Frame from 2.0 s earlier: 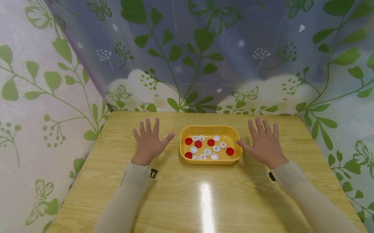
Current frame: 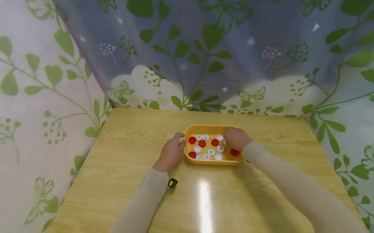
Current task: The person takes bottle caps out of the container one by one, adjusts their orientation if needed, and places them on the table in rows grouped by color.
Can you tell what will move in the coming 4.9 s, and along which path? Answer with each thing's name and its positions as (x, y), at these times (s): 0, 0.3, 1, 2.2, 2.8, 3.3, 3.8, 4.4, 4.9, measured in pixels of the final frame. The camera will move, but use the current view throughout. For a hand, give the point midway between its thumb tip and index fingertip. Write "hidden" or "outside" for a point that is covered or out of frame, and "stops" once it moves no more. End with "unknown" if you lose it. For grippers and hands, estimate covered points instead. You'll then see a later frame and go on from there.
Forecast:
white bottle cap with grey print: (225, 142) (217, 135) (189, 175) stops
right hand: (225, 141) (216, 139) (190, 173) (189, 175) (217, 139) (220, 146) (216, 147) stops

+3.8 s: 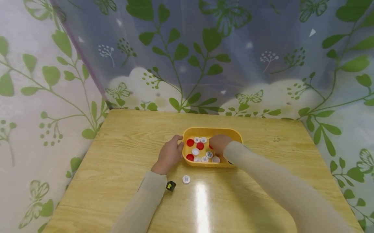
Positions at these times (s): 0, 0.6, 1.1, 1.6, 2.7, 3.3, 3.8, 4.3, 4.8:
white bottle cap with blue-green print: hidden hidden hidden (204, 168) (197, 179) stops
right hand: (214, 149) (212, 149) (213, 149) (203, 167) (195, 178) (195, 178) (213, 143) (217, 141) (213, 141)

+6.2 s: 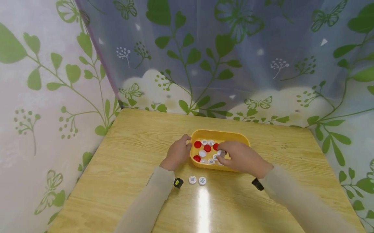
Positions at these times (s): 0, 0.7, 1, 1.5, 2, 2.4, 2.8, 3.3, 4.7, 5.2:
white bottle cap with pink print: (221, 153) (216, 183) (217, 182) (213, 182) stops
plain white bottle cap: (222, 163) (222, 163) (222, 163) (222, 163) (222, 163) (222, 163) (222, 163) hidden (231, 158) (223, 183)
right hand: (217, 155) (211, 179) (214, 180) (211, 180) (210, 180) (221, 150) (219, 150) (220, 159) (224, 155) (219, 182)

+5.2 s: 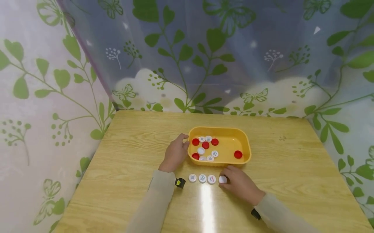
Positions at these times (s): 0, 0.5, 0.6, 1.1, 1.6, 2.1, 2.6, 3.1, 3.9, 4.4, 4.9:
white bottle cap with blue-green print: (215, 154) (215, 154) (215, 154) (215, 154) (215, 154) (215, 154) hidden hidden (214, 149) (231, 179) (229, 180)
right hand: (218, 179) (215, 178) (215, 178) (217, 178) (223, 147) (218, 153) (213, 152) (212, 151) (213, 148) (228, 177) (226, 178)

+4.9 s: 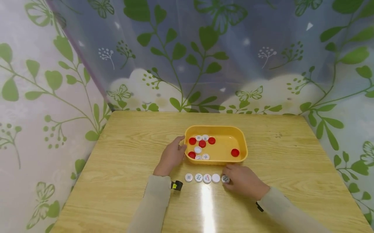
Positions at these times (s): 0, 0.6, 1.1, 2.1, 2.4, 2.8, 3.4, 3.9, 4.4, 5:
white bottle cap with green logo: (198, 150) (198, 150) (198, 150) hidden hidden hidden hidden (201, 141) (191, 198) (192, 195)
right hand: (222, 177) (222, 177) (212, 152) (198, 150) (200, 150) (201, 152) (201, 151) (197, 142) (189, 194) (192, 193)

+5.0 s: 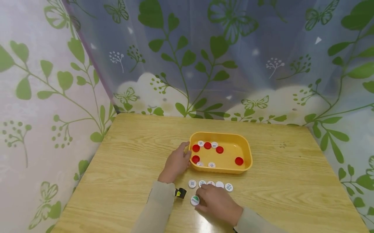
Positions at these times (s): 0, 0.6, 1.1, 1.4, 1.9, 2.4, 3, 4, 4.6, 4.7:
white bottle cap with green logo: (195, 201) (191, 195) stops
white bottle cap with dark print: (214, 145) (214, 145) (214, 145) (214, 145) hidden hidden (216, 152) hidden (211, 144) (206, 150)
right hand: (196, 200) (193, 194) (197, 185) (215, 152) (214, 145) (211, 146) (212, 152) (211, 151) (210, 146) (206, 153)

